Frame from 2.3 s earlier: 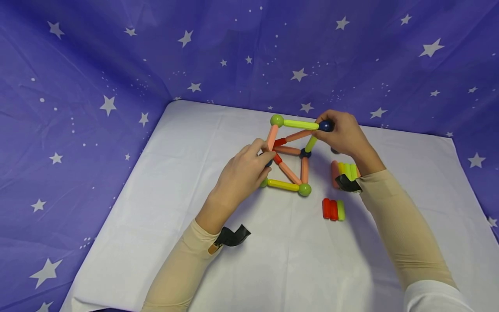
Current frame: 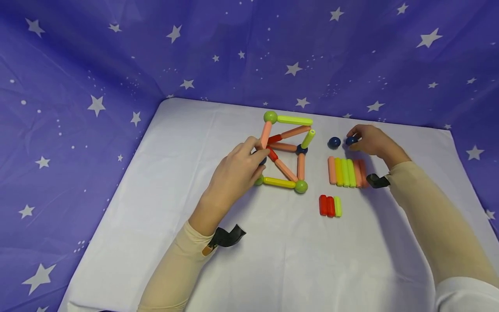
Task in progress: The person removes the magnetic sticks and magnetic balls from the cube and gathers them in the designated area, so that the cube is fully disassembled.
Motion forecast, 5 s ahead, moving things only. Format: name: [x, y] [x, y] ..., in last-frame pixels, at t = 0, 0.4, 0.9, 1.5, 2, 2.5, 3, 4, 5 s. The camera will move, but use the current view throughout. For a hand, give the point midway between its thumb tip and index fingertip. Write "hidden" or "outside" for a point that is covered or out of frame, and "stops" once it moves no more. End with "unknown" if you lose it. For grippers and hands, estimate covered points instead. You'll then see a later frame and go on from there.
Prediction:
long lime green magnetic stick: [308, 139] [308, 139] [308, 139] [308, 139] [318, 150] [317, 163] [361, 171] [368, 173] [370, 175]
right hand: [349, 142] [345, 143] [346, 142] [312, 137] [321, 151] [321, 166] [363, 174] [369, 169] [292, 123]

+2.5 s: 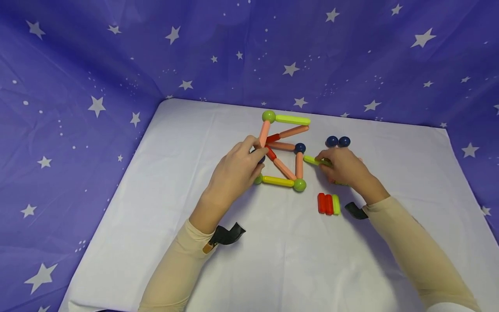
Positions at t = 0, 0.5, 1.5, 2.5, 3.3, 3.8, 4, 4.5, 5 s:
long lime green magnetic stick: [315, 161] [357, 169] [365, 171] stops
long lime green magnetic stick: [293, 120] [293, 120] [293, 120] [289, 121] [286, 157] [357, 159] [377, 163] [372, 173] [374, 174]
right hand: [319, 165] [360, 172] [365, 167] [290, 122] [284, 154] [361, 160] [380, 164] [376, 170] [351, 145]

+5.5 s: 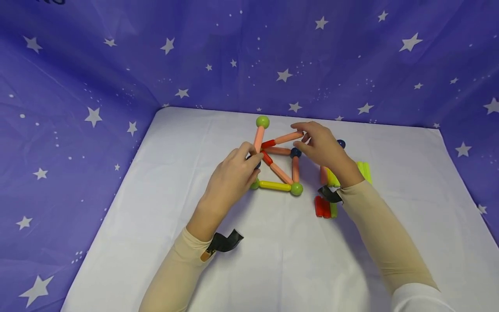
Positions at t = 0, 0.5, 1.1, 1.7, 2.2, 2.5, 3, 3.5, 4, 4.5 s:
long pink magnetic stick: [289, 137] [296, 131] [354, 146] [384, 173] [374, 174] stops
right hand: [293, 135] [297, 132] [359, 147] [388, 173] [378, 178] [375, 171] [318, 156] [270, 143] [268, 145] [280, 144]

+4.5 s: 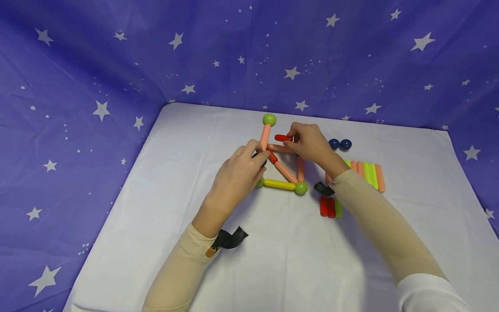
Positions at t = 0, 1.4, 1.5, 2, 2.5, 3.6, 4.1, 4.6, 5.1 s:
magnetic stick-and-ball cube structure: [281, 162] [283, 162] [283, 162] [282, 162] [280, 160] [266, 156] [258, 164] [267, 172] [265, 171]
short red magnetic stick: [283, 138] [350, 203] [348, 203] [346, 206] hidden [347, 206] stops
dark blue magnetic ball: [261, 162] [264, 161] [264, 161] [264, 161] [260, 159] [265, 165] [283, 165] [297, 174] [292, 176]
long pink magnetic stick: hidden hidden hidden hidden [261, 173] hidden [277, 180] hidden hidden
long pink magnetic stick: [265, 137] [265, 137] [265, 137] [265, 137] [265, 137] [254, 143] [257, 161] [268, 172] [265, 171]
left hand: [265, 162] [267, 161] [267, 161] [268, 160] [256, 132] [244, 122] [234, 157] [249, 172] [246, 169]
right hand: [286, 142] [351, 207] [349, 207] [347, 203] [289, 177] [260, 165] [276, 167] [285, 177] [279, 177]

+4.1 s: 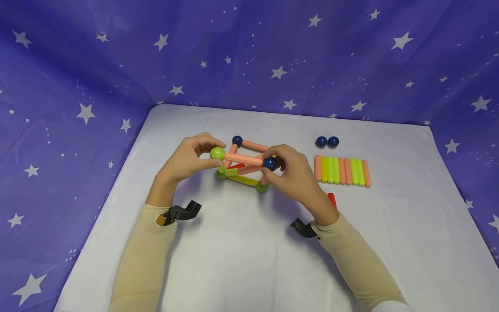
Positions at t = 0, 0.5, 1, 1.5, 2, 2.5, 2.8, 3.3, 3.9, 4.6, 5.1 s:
magnetic stick-and-ball cube structure: [246, 163] [254, 170] [253, 169] stops
dark blue magnetic ball: [270, 163] [284, 172] [279, 173] [278, 173] [279, 172] [286, 173] [292, 167] [301, 154] [329, 143] [346, 142] [343, 142]
long pink magnetic stick: [264, 178] hidden hidden hidden hidden [274, 183] stops
long pink magnetic stick: [244, 159] [256, 170] [253, 169] stops
left hand: [221, 156] [236, 171] [233, 168] [231, 168] stops
right hand: [263, 165] [272, 175] [266, 175] [266, 175] [268, 175] [271, 176] [278, 171] [289, 154] [322, 142] [344, 140] [342, 141]

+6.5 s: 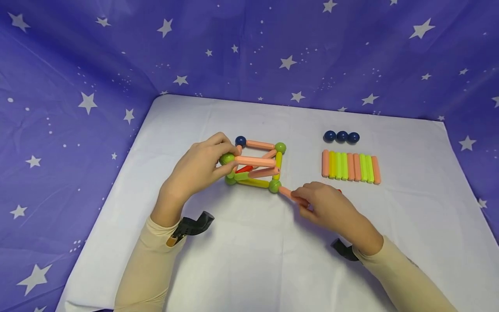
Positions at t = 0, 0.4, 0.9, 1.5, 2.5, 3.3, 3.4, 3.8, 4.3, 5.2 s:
long pink magnetic stick: [292, 196] [292, 204] [345, 189] [387, 174] stops
long pink magnetic stick: [255, 161] [255, 161] [255, 161] [255, 161] [255, 161] [252, 173] [251, 188] [277, 204] [365, 174] [388, 169]
right hand: [299, 205] [300, 213] [350, 197] [392, 177] [291, 171] [257, 182] [257, 190] [282, 210] [367, 177] [392, 165]

